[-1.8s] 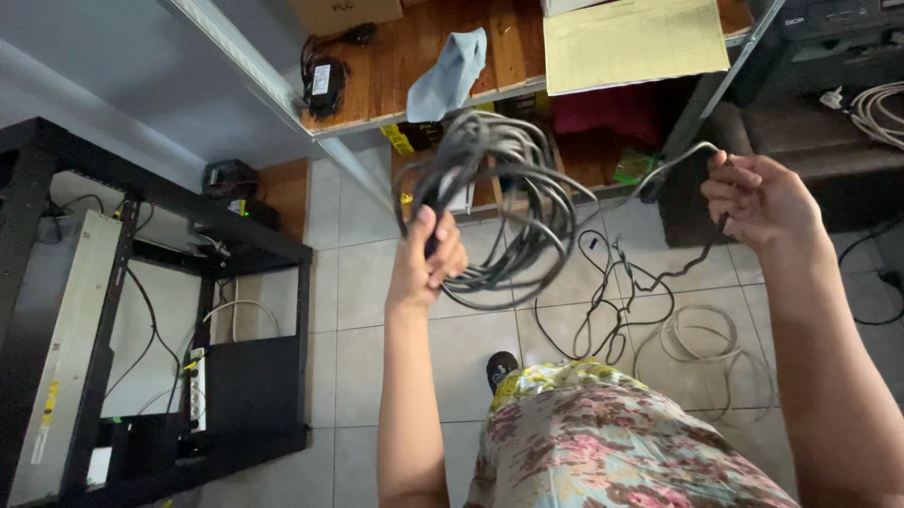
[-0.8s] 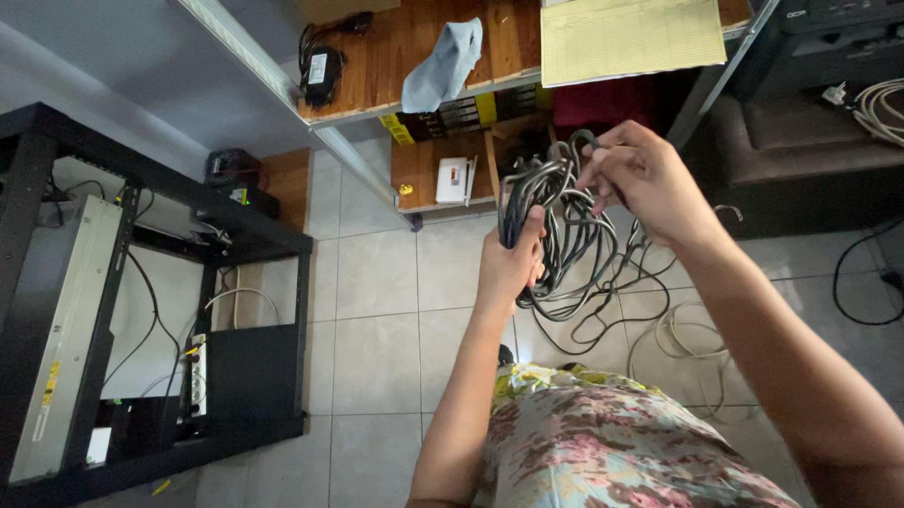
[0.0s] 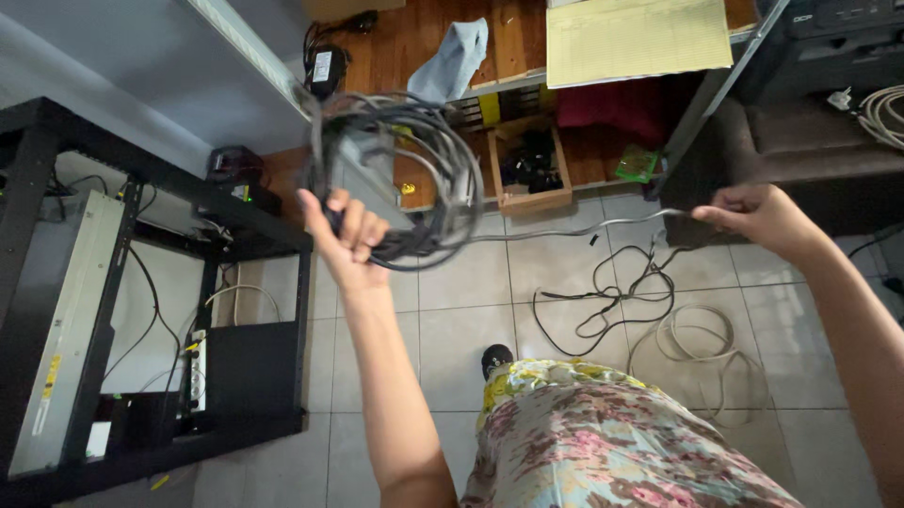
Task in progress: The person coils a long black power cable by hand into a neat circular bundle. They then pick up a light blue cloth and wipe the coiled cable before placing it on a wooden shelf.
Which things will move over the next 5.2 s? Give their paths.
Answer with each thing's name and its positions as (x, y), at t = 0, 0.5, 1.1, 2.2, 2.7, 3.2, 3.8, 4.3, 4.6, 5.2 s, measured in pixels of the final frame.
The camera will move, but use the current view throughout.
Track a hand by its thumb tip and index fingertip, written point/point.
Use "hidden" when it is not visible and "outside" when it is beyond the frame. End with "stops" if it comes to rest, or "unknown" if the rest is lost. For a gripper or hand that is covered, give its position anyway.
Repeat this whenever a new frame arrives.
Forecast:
long black power cable: (395, 181) (388, 204) (526, 278) (512, 177) (575, 205) (598, 198) (613, 196) (628, 175) (638, 176) (635, 190)
left hand: (298, 198)/(337, 214) (297, 209)/(329, 228) (499, 226)/(508, 263) (451, 180)/(469, 195) (530, 239)/(547, 249) (541, 231)/(550, 221) (571, 225)/(569, 222) (579, 196)/(540, 159) (576, 177)/(574, 176) (587, 198)/(590, 199)
right hand: (699, 215)/(719, 230) (730, 193)/(751, 195) (664, 89)/(692, 98) (585, 282)/(556, 292) (646, 174)/(613, 181) (668, 180)/(664, 199) (659, 169)/(666, 181) (679, 160)/(683, 151) (696, 165)/(697, 162) (673, 166)/(684, 156)

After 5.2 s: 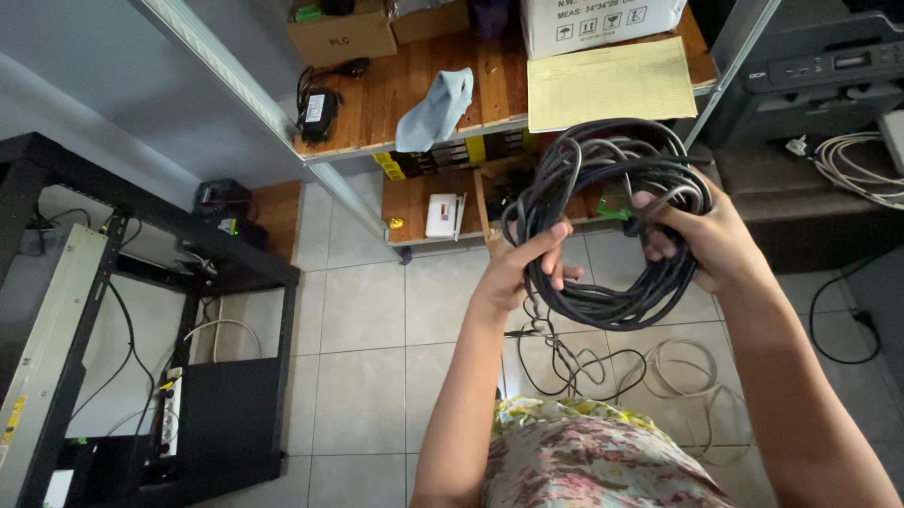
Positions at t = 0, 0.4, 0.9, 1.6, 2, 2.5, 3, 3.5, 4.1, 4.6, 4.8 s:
long black power cable: (607, 223) (609, 225) (575, 190) (409, 156) (359, 170) (415, 190) (390, 180) (393, 186) (326, 192) (312, 201) (343, 187)
left hand: (562, 229)/(565, 231) (579, 249)/(565, 258) (527, 207)/(523, 221) (347, 173)/(364, 197) (294, 186)/(314, 201) (353, 181)/(363, 196) (354, 161)/(348, 171) (331, 169)/(338, 174) (280, 174)/(281, 190) (270, 182)/(269, 205) (307, 165)/(303, 189)
right hand: (642, 201)/(652, 192) (642, 186)/(651, 198) (670, 146)/(615, 162) (589, 277)/(597, 290) (651, 231)/(674, 244) (618, 169)/(633, 185) (586, 199)/(596, 203) (572, 194)/(610, 197) (724, 163)/(730, 191) (766, 206)/(780, 229) (661, 270)/(679, 272)

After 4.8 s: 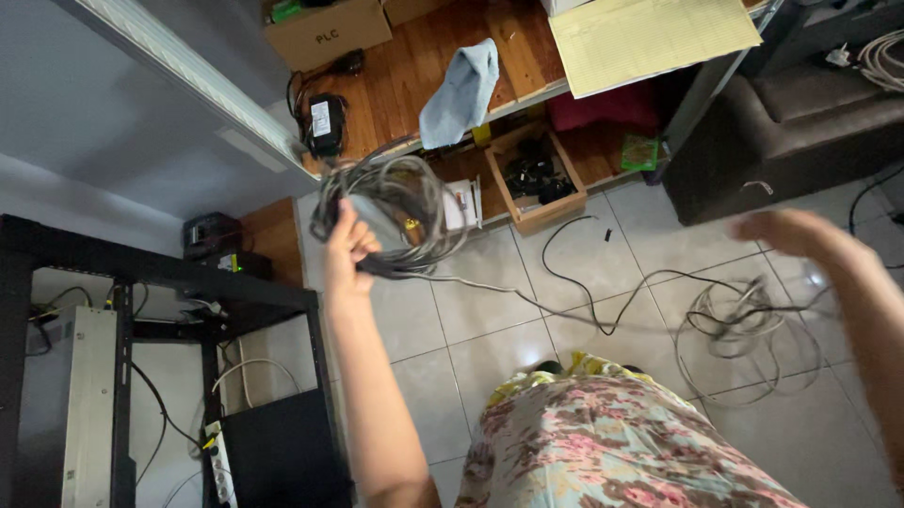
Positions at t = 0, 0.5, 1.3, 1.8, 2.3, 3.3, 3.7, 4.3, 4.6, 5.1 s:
long black power cable: (388, 219) (503, 174) (454, 223) (522, 262) (543, 273) (473, 157) (496, 144) (465, 177) (600, 187) (719, 231)
left hand: (344, 204)/(345, 231) (451, 158)/(449, 190) (393, 207)/(403, 223) (503, 237)/(493, 248) (498, 211)/(542, 243) (486, 177)/(480, 166) (429, 146)/(450, 157) (390, 183)/(417, 187) (538, 200)/(546, 224) (669, 274)/(670, 273)
right hand: (731, 232)/(744, 229) (571, 287)/(580, 295) (720, 183)/(750, 195) (653, 99)/(693, 102) (508, 187)/(544, 180) (549, 297)/(565, 279) (645, 252)/(650, 242) (798, 226)/(790, 238) (754, 240)/(715, 206) (761, 207)/(737, 207)

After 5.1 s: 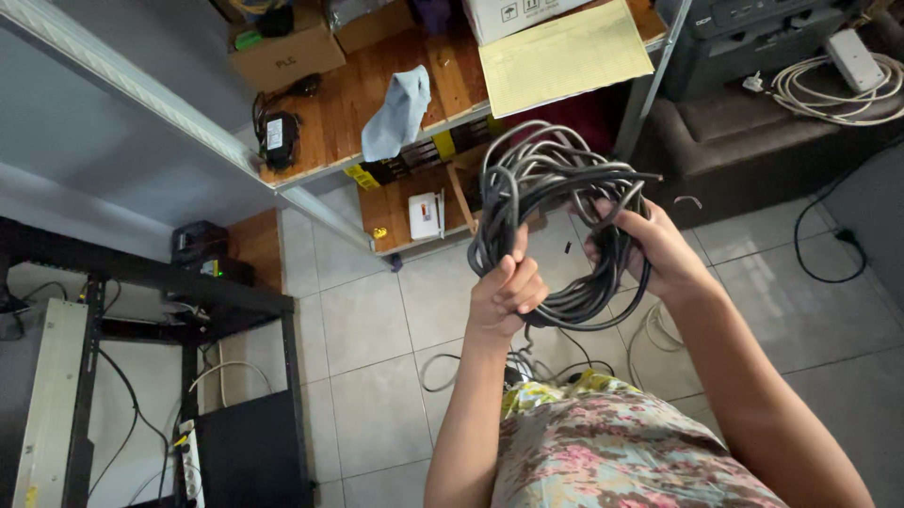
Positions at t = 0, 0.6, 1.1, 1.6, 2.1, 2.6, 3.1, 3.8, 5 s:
long black power cable: (562, 226) (573, 211) (601, 228) (588, 250) (566, 235) (534, 225) (486, 215) (453, 216) (417, 119)
left hand: (505, 260)/(514, 261) (531, 240)/(512, 223) (566, 263)/(562, 239) (544, 256)/(505, 213) (519, 232)/(511, 205) (497, 217)/(498, 217) (441, 205)/(447, 210) (418, 209)/(419, 216) (358, 137)/(367, 137)
right hand: (605, 206)/(592, 207) (620, 214)/(621, 202) (624, 204)/(609, 109) (604, 206)/(600, 184) (576, 199)/(555, 152) (547, 183)/(538, 152) (515, 191)/(516, 184) (488, 204)/(493, 198) (475, 245)/(473, 267)

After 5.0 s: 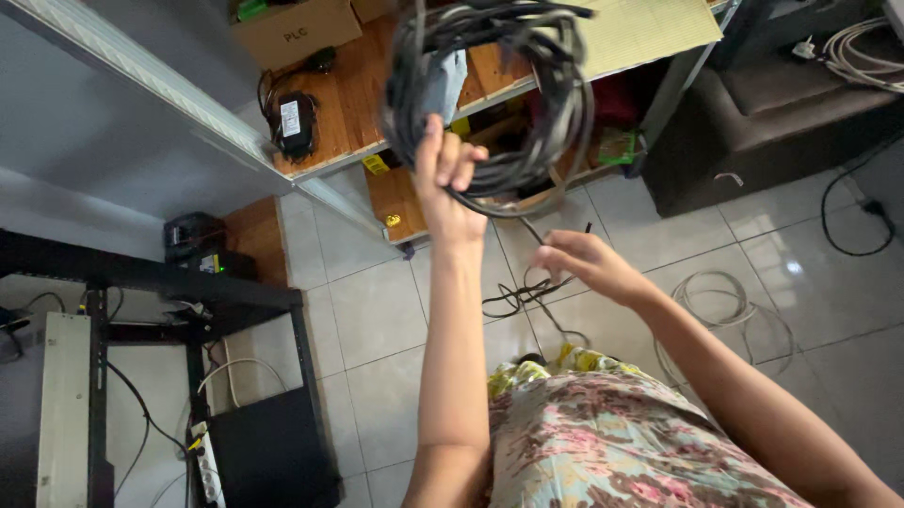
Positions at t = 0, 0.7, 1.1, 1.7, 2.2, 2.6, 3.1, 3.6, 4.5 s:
long black power cable: (490, 106) (365, 175) (403, 186) (471, 192) (499, 199) (624, 276) (652, 272) (610, 175) (421, 142)
left hand: (428, 129)/(439, 129) (303, 198)/(315, 202) (342, 201)/(354, 199) (428, 184)/(431, 192) (471, 209)/(480, 215) (646, 270)/(616, 273) (613, 194)/(644, 225) (600, 165)/(588, 164) (344, 151)/(368, 162)
right hand: (548, 244)/(539, 266) (774, 206)/(786, 218) (806, 175)/(838, 186) (844, 174)/(864, 194) (774, 146)/(801, 164) (720, 136)/(759, 137) (657, 226)/(671, 203) (650, 263)/(668, 201) (702, 210)/(705, 206)

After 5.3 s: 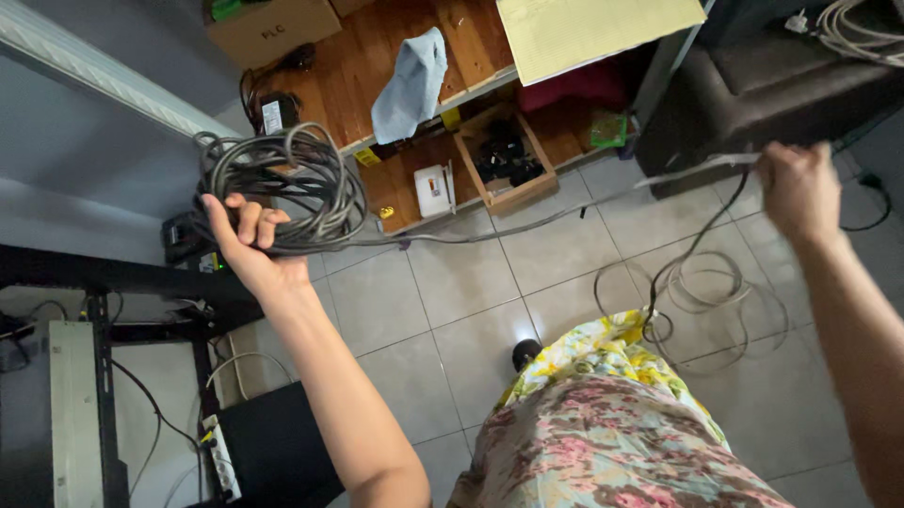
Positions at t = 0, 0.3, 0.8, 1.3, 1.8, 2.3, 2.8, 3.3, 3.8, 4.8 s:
long black power cable: (280, 190) (326, 198) (363, 202) (420, 252) (526, 342) (594, 381) (501, 312) (366, 274) (361, 269) (502, 210)
left hand: (201, 202)/(231, 208) (273, 194)/(288, 198) (325, 195)/(338, 195) (389, 235)/(393, 259) (508, 324)/(505, 337) (608, 372)/(599, 356) (487, 300)/(486, 285) (315, 264)/(306, 258) (310, 264)/(303, 260) (532, 223)/(525, 225)
right hand: (766, 168)/(771, 175) (795, 103)/(796, 106) (796, 76)/(789, 85) (850, 117)/(840, 120) (830, 252)/(809, 235) (664, 351)/(682, 331) (607, 262)/(631, 256) (779, 160)/(774, 194) (833, 176)/(822, 203) (584, 316)/(570, 279)

